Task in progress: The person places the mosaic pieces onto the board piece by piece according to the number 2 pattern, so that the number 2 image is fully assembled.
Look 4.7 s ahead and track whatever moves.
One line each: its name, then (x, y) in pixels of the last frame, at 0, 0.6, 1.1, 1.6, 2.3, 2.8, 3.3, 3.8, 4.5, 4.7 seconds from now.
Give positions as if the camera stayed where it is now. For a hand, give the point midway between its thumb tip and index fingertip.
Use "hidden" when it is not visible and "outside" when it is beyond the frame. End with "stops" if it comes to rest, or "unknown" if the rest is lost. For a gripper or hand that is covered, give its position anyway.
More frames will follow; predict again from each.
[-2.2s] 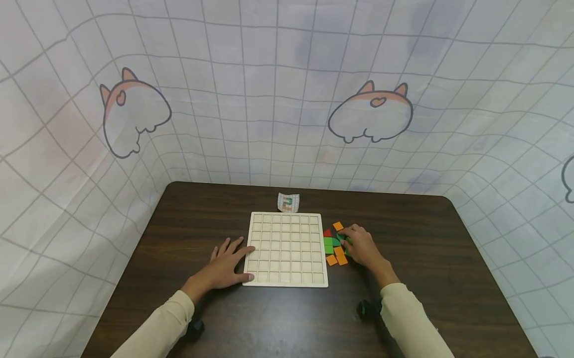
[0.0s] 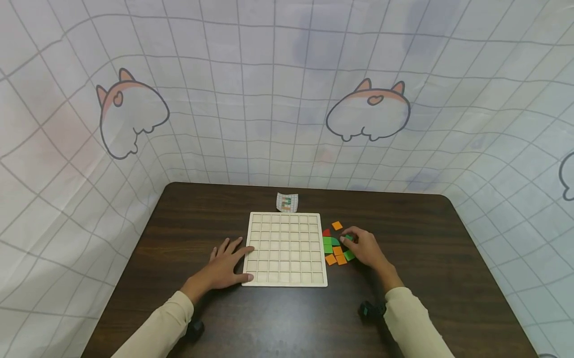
dark green quarter-circle tile: (348, 237) (342, 239) (334, 239) (327, 240) (323, 241) (318, 239) (314, 239) (310, 237) (304, 233) (302, 232)
right hand: (339, 234) (333, 239) (329, 238) (324, 239) (318, 239) (312, 238) (308, 237) (305, 236) (300, 231) (298, 229)

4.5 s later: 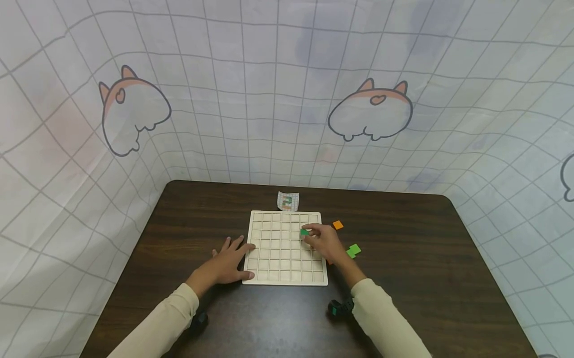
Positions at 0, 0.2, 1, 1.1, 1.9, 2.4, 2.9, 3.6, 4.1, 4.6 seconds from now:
dark green quarter-circle tile: (305, 232) (303, 231) (297, 225) stops
right hand: (300, 231) (299, 228) (294, 224) (294, 223) (293, 223) (294, 223) (296, 223) (308, 220) (319, 220) (328, 225)

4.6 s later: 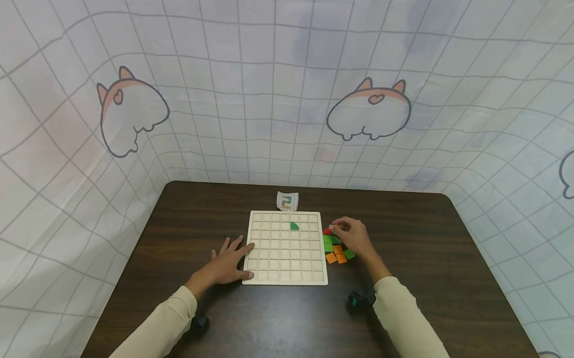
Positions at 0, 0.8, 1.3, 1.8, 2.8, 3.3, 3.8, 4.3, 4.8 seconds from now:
light green square tile: (355, 248) (355, 248) (355, 248) (354, 248) (359, 241) (355, 243) (348, 238) (334, 236) (319, 231)
right hand: (328, 225) (346, 239) (352, 243) (349, 244) (353, 240) (349, 241) (342, 237) (330, 234) (315, 229)

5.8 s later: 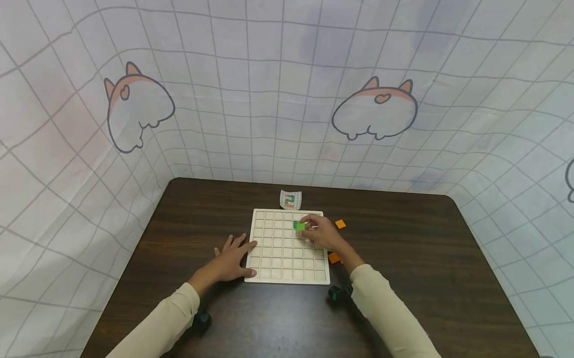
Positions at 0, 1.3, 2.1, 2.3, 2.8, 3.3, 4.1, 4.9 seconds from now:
light green square tile: (300, 227) (291, 223) stops
right hand: (298, 226) (289, 222) (287, 221) (287, 221) (286, 222) (296, 218) (327, 220) (339, 222)

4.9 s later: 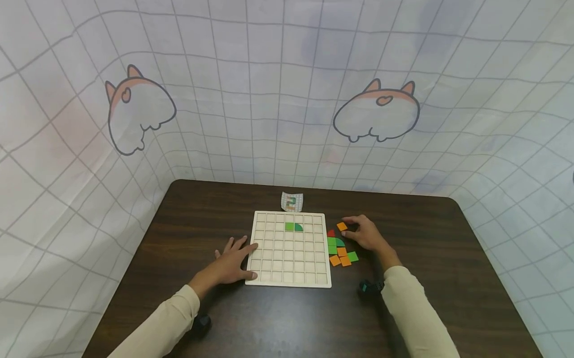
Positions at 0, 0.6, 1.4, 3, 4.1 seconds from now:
orange square tile: (342, 227) (342, 228) (344, 226) (331, 224) (306, 222)
right hand: (340, 224) (337, 225) (340, 224) (326, 223) (303, 221)

